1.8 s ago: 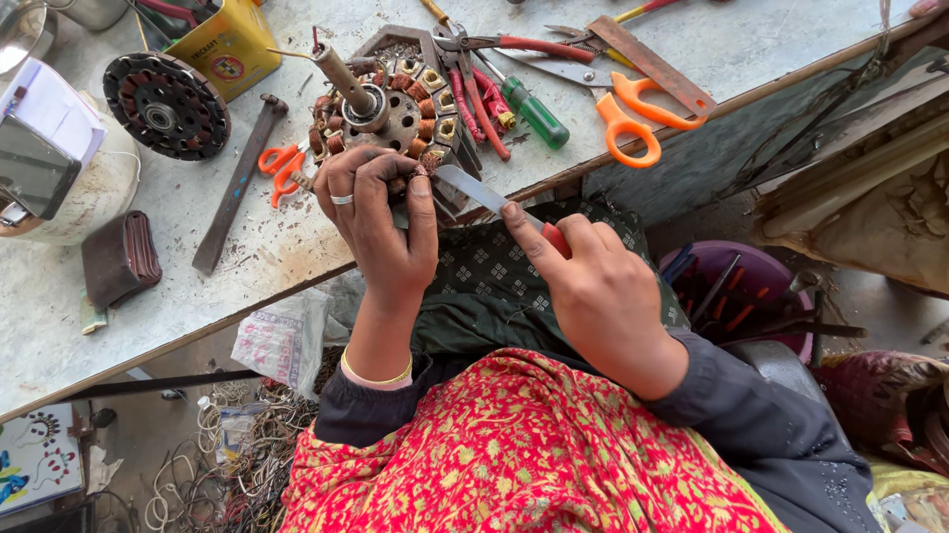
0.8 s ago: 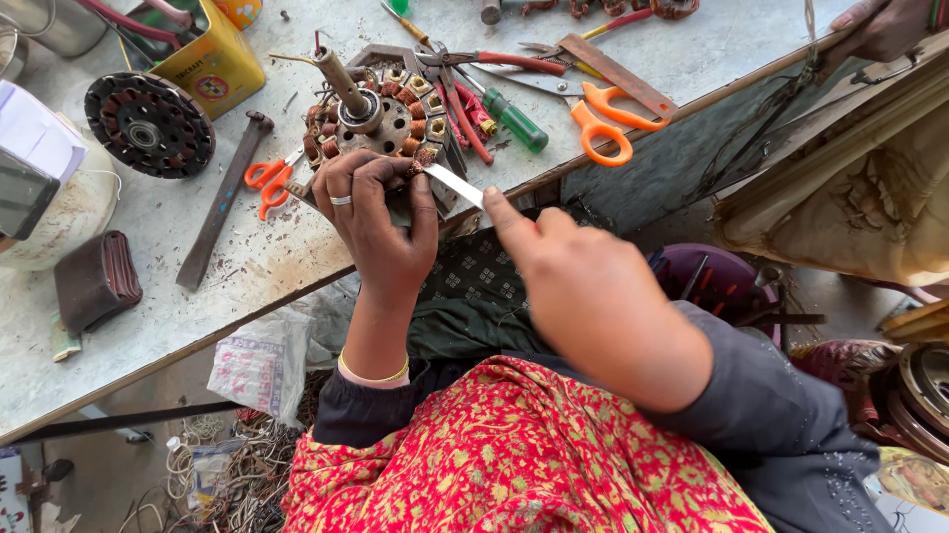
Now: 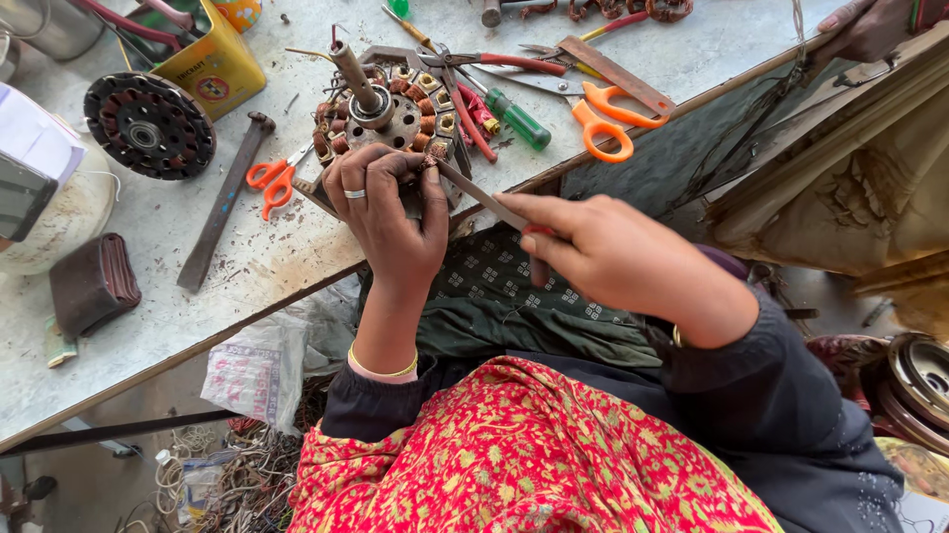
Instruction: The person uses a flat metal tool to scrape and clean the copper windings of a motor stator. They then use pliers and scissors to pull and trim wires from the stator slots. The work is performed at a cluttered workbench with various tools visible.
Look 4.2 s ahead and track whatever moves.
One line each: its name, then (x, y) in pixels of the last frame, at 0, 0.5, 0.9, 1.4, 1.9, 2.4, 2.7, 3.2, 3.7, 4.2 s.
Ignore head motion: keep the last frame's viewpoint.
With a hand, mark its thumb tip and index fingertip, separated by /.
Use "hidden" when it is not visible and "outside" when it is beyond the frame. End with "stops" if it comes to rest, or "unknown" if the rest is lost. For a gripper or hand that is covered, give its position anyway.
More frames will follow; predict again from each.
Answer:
red-handled knife: (501, 212) (490, 161) (520, 208) (514, 202) (520, 198) (504, 201) (490, 205) (484, 199) (485, 198) (482, 209)
right hand: (520, 236)/(487, 189) (506, 215)/(499, 165) (535, 250)/(526, 192) (544, 245)/(529, 192) (567, 246)/(534, 188) (559, 255)/(520, 195) (535, 251)/(509, 205) (537, 258)/(502, 192) (540, 257)/(501, 190) (514, 268)/(501, 197)

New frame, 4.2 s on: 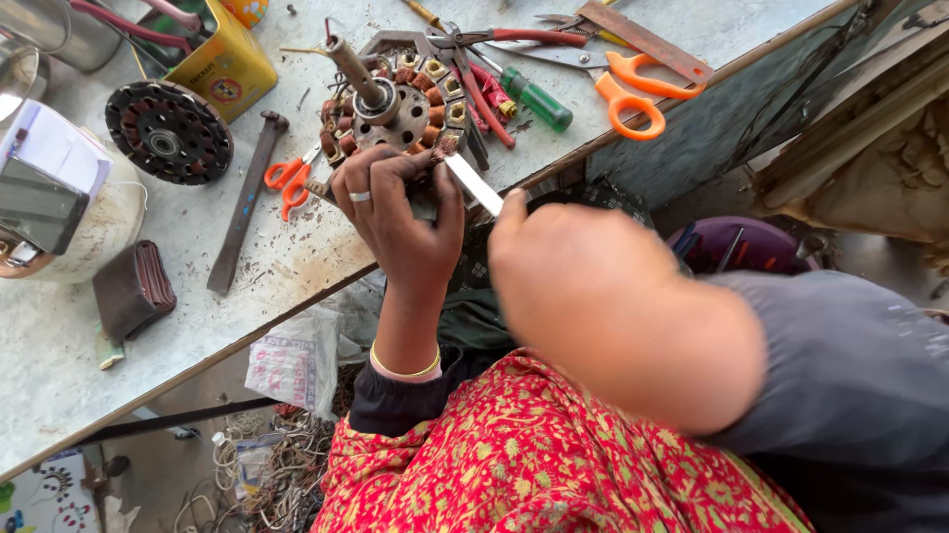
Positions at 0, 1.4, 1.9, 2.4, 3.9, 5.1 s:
red-handled knife: (489, 201) (498, 194) (498, 210) (503, 210) (485, 184) (471, 185)
left hand: (440, 168)/(420, 165) (431, 179)/(416, 157) (446, 165)/(433, 145) (449, 163)/(437, 148) (438, 168)/(425, 162) (434, 165)/(420, 161)
right hand: (526, 264)/(509, 187) (515, 220)/(508, 177) (494, 239)/(497, 189) (507, 237)/(509, 196) (523, 246)/(496, 170) (513, 243)/(484, 172)

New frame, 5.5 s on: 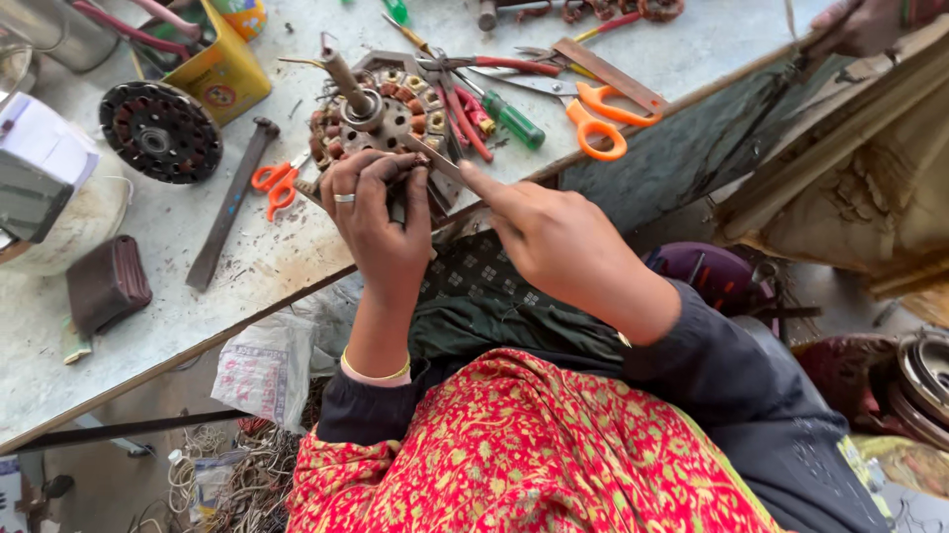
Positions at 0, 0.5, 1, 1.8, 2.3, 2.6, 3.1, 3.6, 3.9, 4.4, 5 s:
red-handled knife: (457, 173) (464, 198) (516, 207) (502, 211) (508, 200) (496, 196) (487, 183) (475, 194) (469, 211) (469, 208) (505, 199)
right hand: (494, 219)/(467, 158) (483, 228)/(462, 181) (534, 236)/(521, 195) (531, 247)/(510, 203) (549, 221)/(511, 192) (541, 230)/(504, 190) (529, 206)/(491, 171) (492, 230)/(482, 183) (471, 245)/(476, 190) (470, 231)/(480, 201) (528, 234)/(520, 199)

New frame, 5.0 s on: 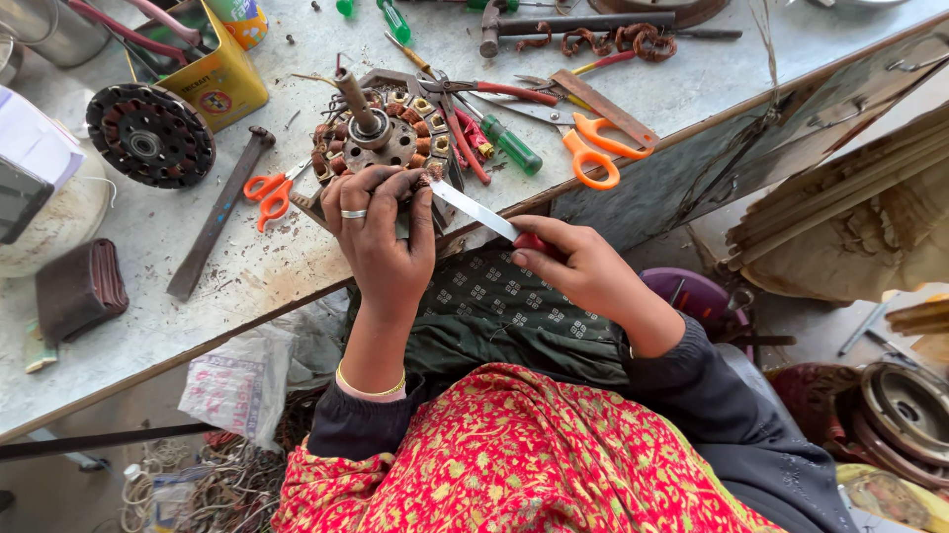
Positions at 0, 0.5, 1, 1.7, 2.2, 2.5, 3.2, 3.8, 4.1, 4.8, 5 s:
red-handled knife: (501, 227) (489, 230) (569, 249) (501, 237) (508, 231) (492, 229) (478, 242) (483, 219) (488, 221) (532, 92) (520, 96)
left hand: (426, 188)/(413, 175) (427, 189)/(411, 177) (421, 195)/(414, 186) (424, 201)/(420, 190) (424, 200)/(421, 194) (422, 202)/(416, 195) (431, 201)/(415, 198) (430, 198)/(413, 184) (434, 192)/(414, 186) (433, 188)/(416, 172) (430, 190)/(418, 170)
right hand: (522, 262)/(516, 227) (515, 243)/(494, 250) (567, 212)/(550, 206) (532, 290)/(503, 235) (546, 280)/(502, 228) (527, 276)/(492, 229) (491, 288)/(476, 228) (512, 264)/(496, 211) (507, 237)/(486, 221) (536, 96)/(542, 62) (585, 96)/(594, 77)

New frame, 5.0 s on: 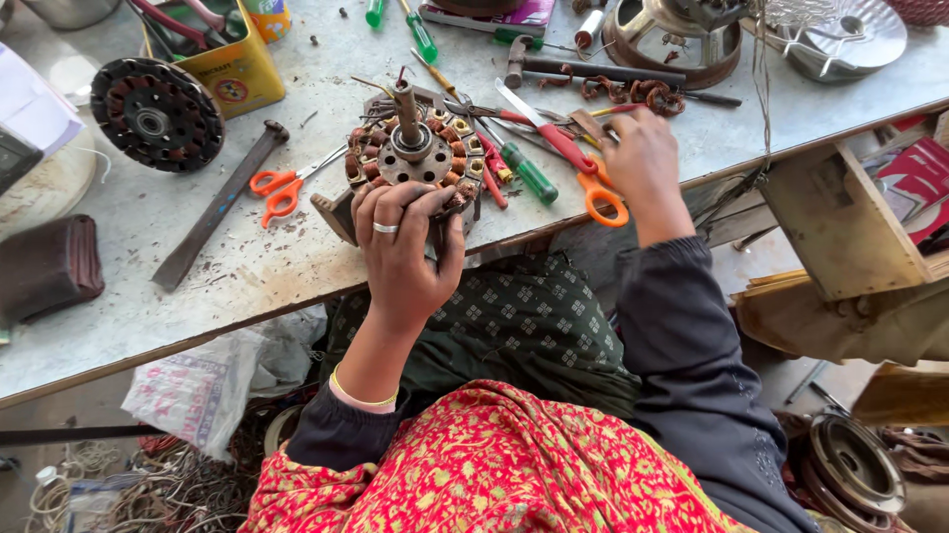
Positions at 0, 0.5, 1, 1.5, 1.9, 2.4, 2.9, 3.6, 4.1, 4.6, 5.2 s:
rusty flat metal strip: (596, 132) (615, 139) (627, 180) (489, 211) (472, 191) (486, 184) (478, 166) stops
left hand: (453, 214)/(446, 193) (451, 214)/(434, 175) (433, 158)/(388, 67) (447, 116)/(398, 123) (433, 96)/(409, 104) (435, 87)/(418, 140) (432, 85)/(423, 137) (436, 77)/(419, 135) (438, 73)/(426, 133) (437, 79)/(424, 141) (435, 80)/(436, 119)
right hand: (600, 139)/(610, 122) (615, 147)/(626, 130) (624, 203)/(621, 192) (506, 244)/(505, 210) (495, 231)/(490, 203) (499, 223)/(502, 206) (496, 209)/(503, 195) (494, 204)/(502, 198) (494, 200)/(503, 187) stops

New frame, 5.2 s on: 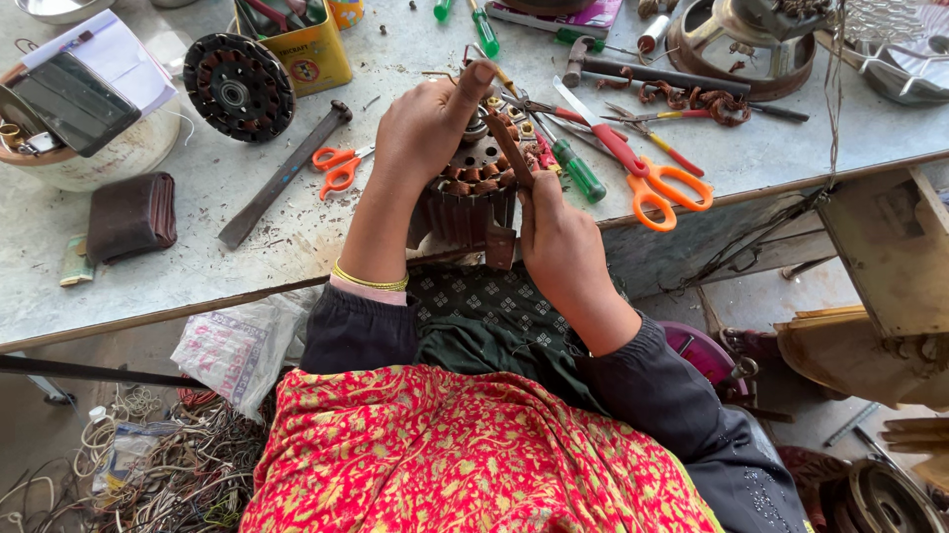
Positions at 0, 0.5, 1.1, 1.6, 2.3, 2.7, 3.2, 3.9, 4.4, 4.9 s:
rusty flat metal strip: (513, 157) (510, 160) (535, 171) (626, 217) (662, 225) (685, 262) (655, 269) (604, 294) (586, 300) (568, 297)
left hand: (487, 78)/(480, 118) (481, 82)/(475, 118) (336, 366)/(341, 360) (372, 381)/(369, 361) outside outside outside (342, 441)/(328, 423) (347, 436)/(336, 423) (359, 422)/(355, 374)
right hand: (527, 200)/(535, 185) (524, 203)/(535, 186) (551, 221)/(559, 196) (630, 254)/(636, 240) (652, 257)/(651, 253) (678, 289)/(678, 291) (646, 293)/(647, 292) (605, 315)/(603, 311) (591, 326)/(583, 320) (569, 318)/(562, 319)

